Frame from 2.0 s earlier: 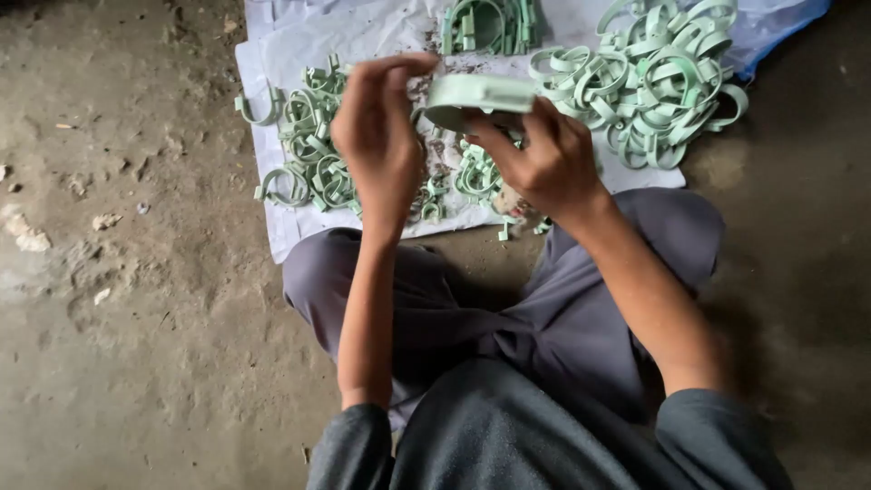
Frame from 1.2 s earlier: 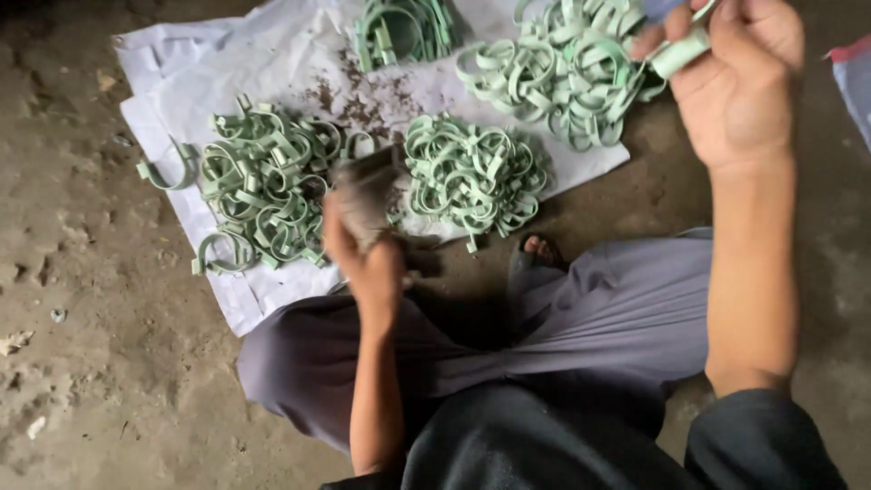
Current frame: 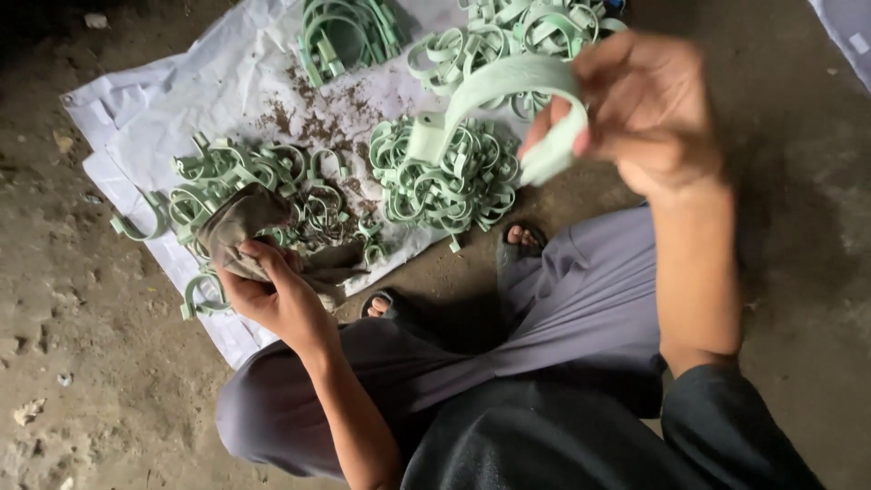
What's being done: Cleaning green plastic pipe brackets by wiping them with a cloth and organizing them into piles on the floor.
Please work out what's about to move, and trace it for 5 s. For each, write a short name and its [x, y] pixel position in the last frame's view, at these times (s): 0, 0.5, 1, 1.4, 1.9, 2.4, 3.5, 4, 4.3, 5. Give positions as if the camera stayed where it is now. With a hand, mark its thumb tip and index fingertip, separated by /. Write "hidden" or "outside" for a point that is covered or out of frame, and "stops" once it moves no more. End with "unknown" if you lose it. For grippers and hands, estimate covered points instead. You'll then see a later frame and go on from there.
large pale green pipe bracket: [514, 90] [552, 139] [605, 90] [651, 34] outside hidden hidden hidden hidden hidden
dirty grey-brown cloth: [259, 231] [273, 233] [277, 229] [299, 246] [303, 242] [316, 246] [313, 322] [326, 327] [325, 311] [316, 275]
left hand: [245, 243]/[254, 239] [254, 238]/[265, 240] [263, 235]/[250, 222] [282, 251]/[275, 244] [285, 254]/[295, 256] [328, 255]/[309, 250] [309, 351]/[313, 344] [259, 349]/[265, 342] [244, 353]/[203, 350] [266, 329]/[262, 333]
right hand: [567, 139]/[570, 89] [577, 204]/[578, 161] [657, 161]/[646, 127] [659, 15]/[659, 18] outside [485, 35]/[517, 16] [356, 328]/[342, 311] [390, 324]/[402, 295] [394, 259]/[417, 214] [349, 214]/[312, 224]

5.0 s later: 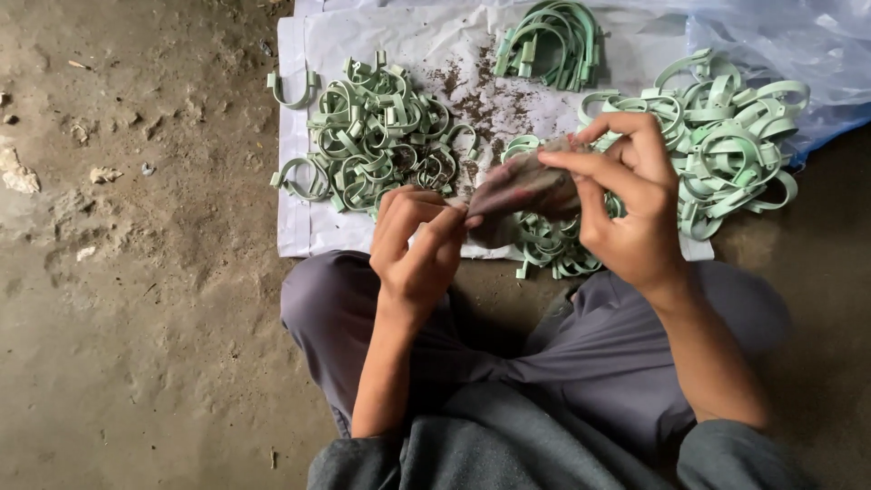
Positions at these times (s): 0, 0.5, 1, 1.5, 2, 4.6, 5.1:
dirty grey-brown cloth: [524, 195] [507, 252] [536, 265] [501, 211] [507, 235] [591, 235] [547, 291]
large pale green pipe bracket: [297, 173] [297, 173] [297, 173] [297, 173] [297, 173] [272, 134] [426, 199]
left hand: [465, 208]/[455, 210] [449, 201]/[452, 207] [533, 272]/[511, 216] [480, 213]/[480, 219] [496, 223]/[498, 230] [266, 129]/[242, 122] [433, 268]/[418, 214]
right hand: [572, 166]/[547, 154] [560, 249]/[556, 257] [559, 250]/[535, 254] [522, 225]/[527, 219] [505, 237]/[521, 228] [713, 225]/[706, 223] [551, 269]/[562, 247]

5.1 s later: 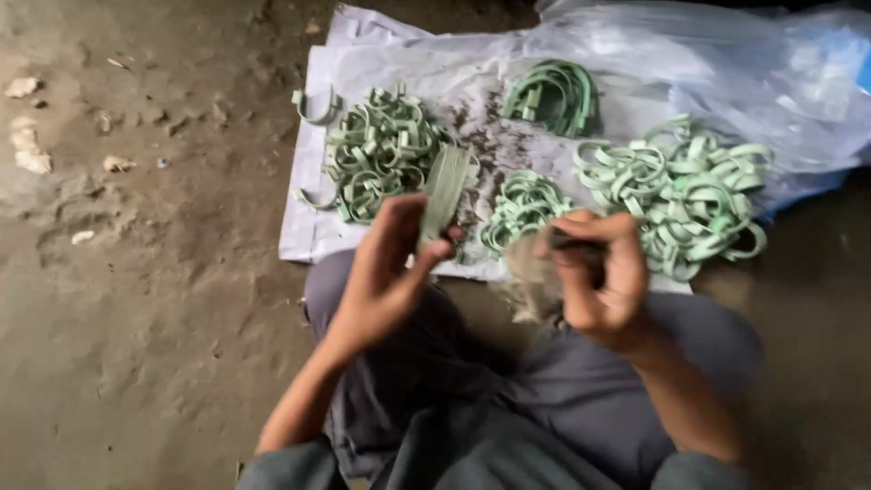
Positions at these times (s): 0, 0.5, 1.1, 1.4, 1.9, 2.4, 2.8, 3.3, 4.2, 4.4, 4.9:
dirty grey-brown cloth: [547, 267] [550, 294] [529, 278] [541, 274] [535, 283] [534, 295] [521, 311] [553, 294] [572, 285] [566, 277] [566, 290]
large pale green pipe bracket: [445, 191] [508, 225] [503, 226] [501, 235] [500, 231] [511, 238] [503, 238] [527, 258] [475, 247] stops
left hand: [447, 248]/[438, 201] [495, 268]/[512, 238] [490, 266]/[507, 257] [505, 270]/[517, 260] [495, 267]/[507, 285] [508, 282]/[513, 295] [497, 281]/[500, 295] [515, 294]/[527, 294] [445, 297]/[441, 291] [450, 282]/[443, 279] [456, 279]/[443, 276]
right hand: [550, 247]/[560, 230] [535, 240]/[526, 228] [518, 259]/[510, 255] [536, 250]/[534, 230] [512, 268]/[507, 259] [528, 268]/[524, 261] [510, 275]/[503, 275] [549, 249]/[551, 246] [601, 238]/[605, 239] [576, 243]/[579, 242] [561, 266]/[564, 261]

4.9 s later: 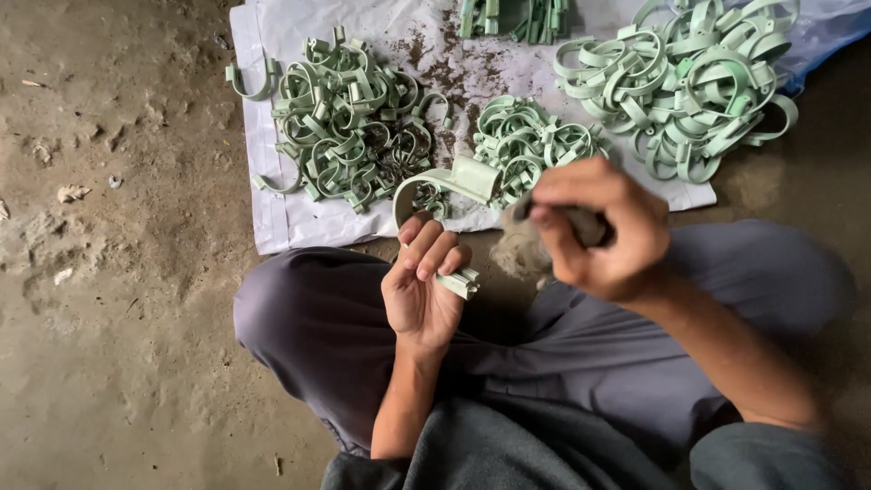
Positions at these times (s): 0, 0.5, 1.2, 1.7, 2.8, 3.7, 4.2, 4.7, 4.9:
dirty grey-brown cloth: [542, 235] [547, 226] [524, 262] [522, 232] [544, 197] [571, 203] [569, 187] [535, 243] [532, 241]
large pale green pipe bracket: [429, 200] [430, 202] [438, 202] [412, 211] [469, 189] [487, 157] [483, 153] [489, 165] [491, 172]
left hand: [414, 241]/[399, 239] [416, 239]/[399, 240] [423, 239]/[406, 241] [401, 246]/[385, 248] [445, 229]/[462, 199] [515, 227]/[486, 197] [493, 231]/[478, 212] [485, 239]/[492, 213] [481, 245]/[492, 219]
right hand: [532, 205]/[535, 197] [535, 184]/[541, 184] [498, 214]/[498, 212] [492, 227]/[476, 206] [522, 153]/[515, 144] [543, 154]/[538, 158] [537, 172]/[581, 140] [495, 209]/[491, 204] [489, 207]/[483, 202]

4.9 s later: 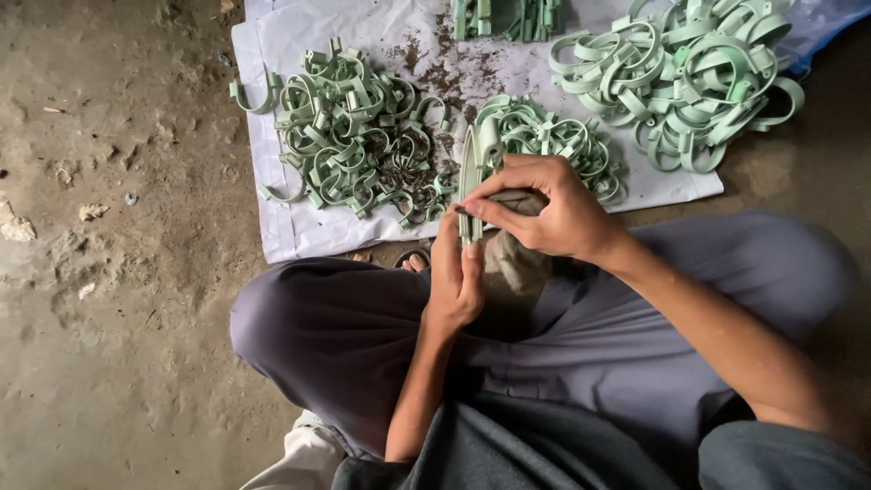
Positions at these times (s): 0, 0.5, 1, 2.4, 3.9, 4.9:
dirty grey-brown cloth: [517, 238] [515, 190] [511, 219] [504, 220] [519, 236] [511, 209]
large pale green pipe bracket: [474, 171] [476, 178] [481, 187] [470, 195] [471, 180] [468, 191]
left hand: [466, 245]/[479, 218] [468, 241]/[487, 225] [467, 251]/[486, 239] [470, 244]/[475, 242] [516, 251]/[494, 211] [487, 236]/[485, 235]
right hand: [473, 207]/[467, 202] [478, 184]/[472, 181] [494, 166]/[481, 154] [487, 188]/[473, 183] [473, 208]/[490, 224] [503, 177]/[492, 180]

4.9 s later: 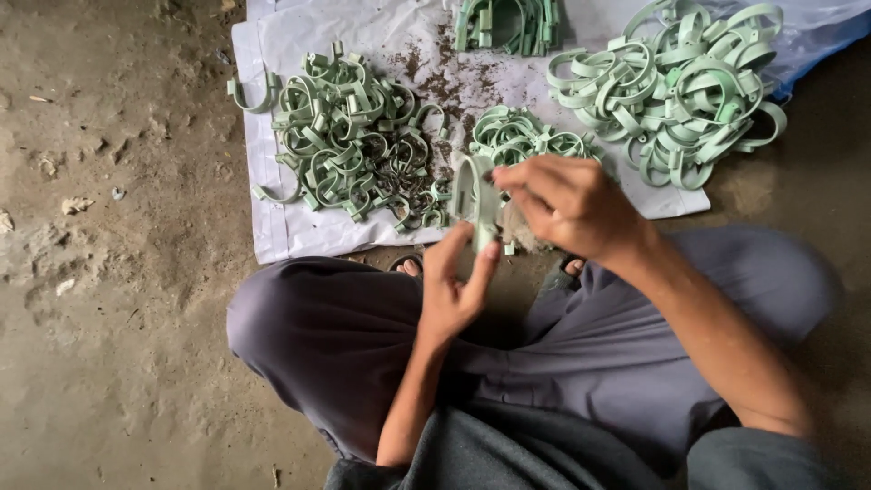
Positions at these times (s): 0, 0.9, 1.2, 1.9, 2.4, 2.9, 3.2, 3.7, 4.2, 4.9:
dirty grey-brown cloth: [520, 218] [528, 171] [553, 163] [546, 206] [540, 216] [565, 211] [567, 215] [597, 222] [529, 223] [532, 229]
large pale green pipe bracket: [478, 199] [491, 214] [509, 220] [511, 224] [482, 223] [490, 226] [492, 220] [483, 214] [435, 227] [464, 210]
left hand: [495, 244]/[493, 242] [473, 245]/[502, 247] [455, 224]/[476, 231] [540, 263]/[520, 236] [499, 251]/[501, 256] [497, 253]/[508, 260] [503, 257]/[510, 260] [499, 249]/[501, 255] [451, 262]/[457, 260] [476, 243]/[482, 249]
right hand: [512, 186]/[502, 188] [505, 187]/[481, 172] [532, 174]/[515, 168] [516, 175]/[506, 171] [549, 166]/[548, 137] [545, 183]/[529, 162] [520, 193]/[519, 183] [553, 176]/[546, 179] [507, 240]/[483, 206] [513, 200]/[496, 168]

